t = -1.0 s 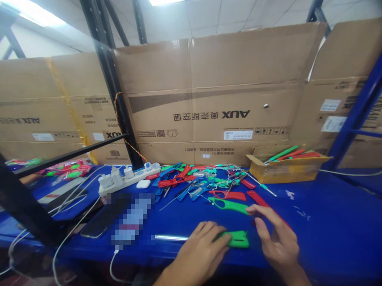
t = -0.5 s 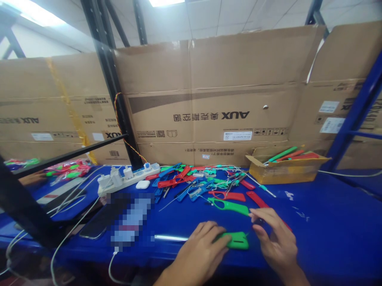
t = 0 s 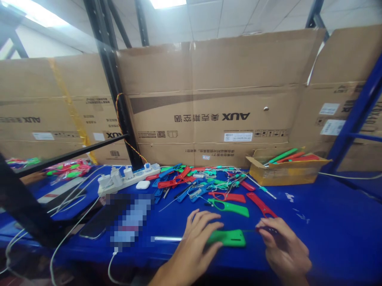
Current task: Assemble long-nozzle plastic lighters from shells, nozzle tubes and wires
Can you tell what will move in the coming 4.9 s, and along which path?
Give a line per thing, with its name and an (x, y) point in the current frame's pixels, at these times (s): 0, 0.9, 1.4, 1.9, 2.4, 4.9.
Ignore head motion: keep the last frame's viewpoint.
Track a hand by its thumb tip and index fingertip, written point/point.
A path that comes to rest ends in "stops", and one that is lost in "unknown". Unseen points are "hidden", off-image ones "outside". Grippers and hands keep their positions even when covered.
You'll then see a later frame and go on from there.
green long-nozzle lighter: (218, 238) (221, 238) (217, 236) (217, 225) (218, 223) (286, 155)
screwdriver with clear blue handle: (263, 230) (229, 213) stops
left hand: (219, 244)/(226, 230) (224, 247)/(228, 235) (208, 242)/(215, 238) (221, 260)/(219, 273) (218, 258)/(220, 267) (226, 267)/(222, 268)
right hand: (259, 225)/(259, 220) (229, 225)/(226, 220) (224, 259)/(214, 223) (229, 238)/(216, 223) (226, 236)/(220, 224) (300, 125)/(316, 131)

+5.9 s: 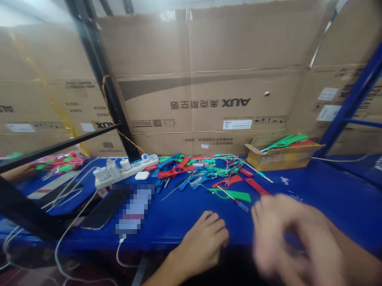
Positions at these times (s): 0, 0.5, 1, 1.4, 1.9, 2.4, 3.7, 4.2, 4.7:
left hand: (219, 241)/(224, 245) (197, 153)/(198, 155) (198, 175)/(194, 173) (197, 177)/(195, 172) (202, 172)/(200, 172) (205, 164)/(205, 163) (191, 144)/(195, 141) (200, 172)/(196, 171) (202, 176)/(197, 174)
right hand: (245, 202)/(234, 184) (239, 161)/(235, 161) (248, 156)/(245, 160) (258, 150)/(255, 153) (251, 155)/(248, 158) (231, 169)/(228, 170) (240, 161)/(238, 163) (246, 165)/(247, 167) (239, 166)/(238, 168)

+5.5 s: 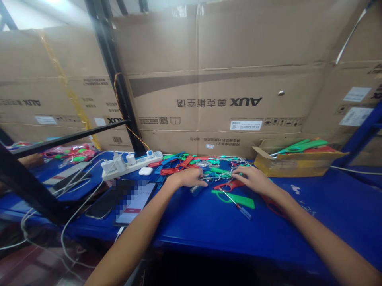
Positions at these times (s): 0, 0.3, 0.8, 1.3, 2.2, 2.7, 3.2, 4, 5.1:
red lighter shell half: (171, 171) (171, 171) (171, 171) (171, 171) (171, 171) (171, 171) (171, 171) (183, 178) (184, 178)
left hand: (205, 185)/(199, 181) (199, 165)/(195, 161) (202, 161)/(200, 160) (203, 163)/(201, 161) (192, 169)/(191, 164) (201, 175)/(199, 170) (193, 162)/(188, 158) (190, 172)/(188, 167) (197, 170)/(193, 169)
right hand: (233, 175)/(231, 177) (236, 175)/(235, 178) (233, 187)/(232, 188) (237, 185)/(238, 184) (237, 190)/(240, 187) (235, 188)/(240, 188) (234, 186)/(239, 188) (234, 185)/(238, 188) (235, 176)/(236, 179)

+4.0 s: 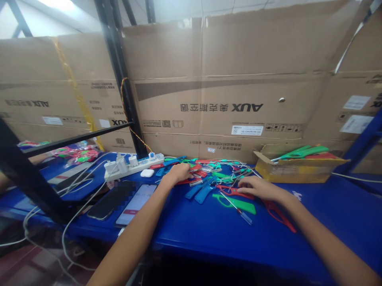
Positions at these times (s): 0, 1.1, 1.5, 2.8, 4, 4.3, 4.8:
red lighter shell half: (185, 180) (185, 181) (208, 184) (223, 217) stops
left hand: (191, 175)/(190, 171) (198, 173)/(194, 172) (214, 165)/(211, 167) (212, 165)/(206, 168) (211, 165)/(206, 169) (210, 164)/(205, 169) (205, 160)/(200, 167)
right hand: (235, 190)/(239, 192) (236, 180)/(238, 183) (217, 187)/(215, 181) unknown

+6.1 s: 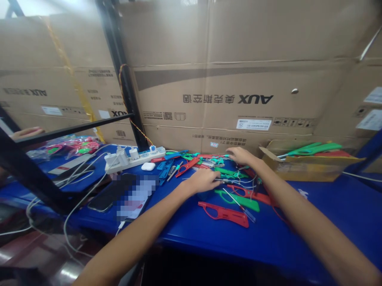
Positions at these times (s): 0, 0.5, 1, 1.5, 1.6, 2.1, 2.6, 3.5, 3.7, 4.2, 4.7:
red lighter shell half: (189, 166) (189, 166) (189, 166) (182, 169) (192, 165) (238, 168) (258, 174) (270, 191) (270, 191) hidden hidden
metal nozzle tube with green collar and wires: hidden hidden hidden hidden hidden (239, 154) (260, 164) (231, 167) (230, 171) (246, 157) (257, 153)
left hand: (221, 182)/(217, 181) (217, 182)/(212, 182) (222, 188)/(220, 185) (221, 191)/(222, 182) (222, 190)/(217, 186) (224, 188)/(220, 184) (223, 188)/(219, 185) (219, 176)/(225, 169) (222, 178)/(226, 173) (224, 182)/(219, 160) (218, 169)/(215, 172)
right hand: (225, 157)/(224, 152) (224, 162)/(223, 159) (196, 166)/(194, 163) (182, 167)/(180, 164) (189, 161)/(187, 161) (241, 163)/(241, 162) (254, 170)/(259, 170) (228, 177)/(226, 173) (224, 182)/(224, 178) (239, 164)/(241, 168) (249, 159)/(251, 163)

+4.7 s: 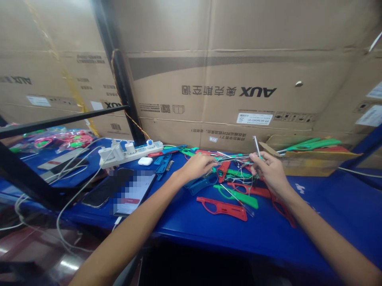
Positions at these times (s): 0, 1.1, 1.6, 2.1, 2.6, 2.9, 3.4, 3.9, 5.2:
metal nozzle tube with green collar and wires: (257, 148) (262, 145) (262, 145) (263, 144) (259, 148) (255, 149) (260, 149) (265, 146) (269, 146)
left hand: (217, 164)/(213, 168) (226, 167)/(220, 171) (225, 162)/(220, 171) (227, 164)/(217, 173) (223, 165)/(224, 156) (222, 165)/(227, 155) (224, 164)/(229, 167) (228, 162)/(229, 168) (226, 158)/(228, 163)

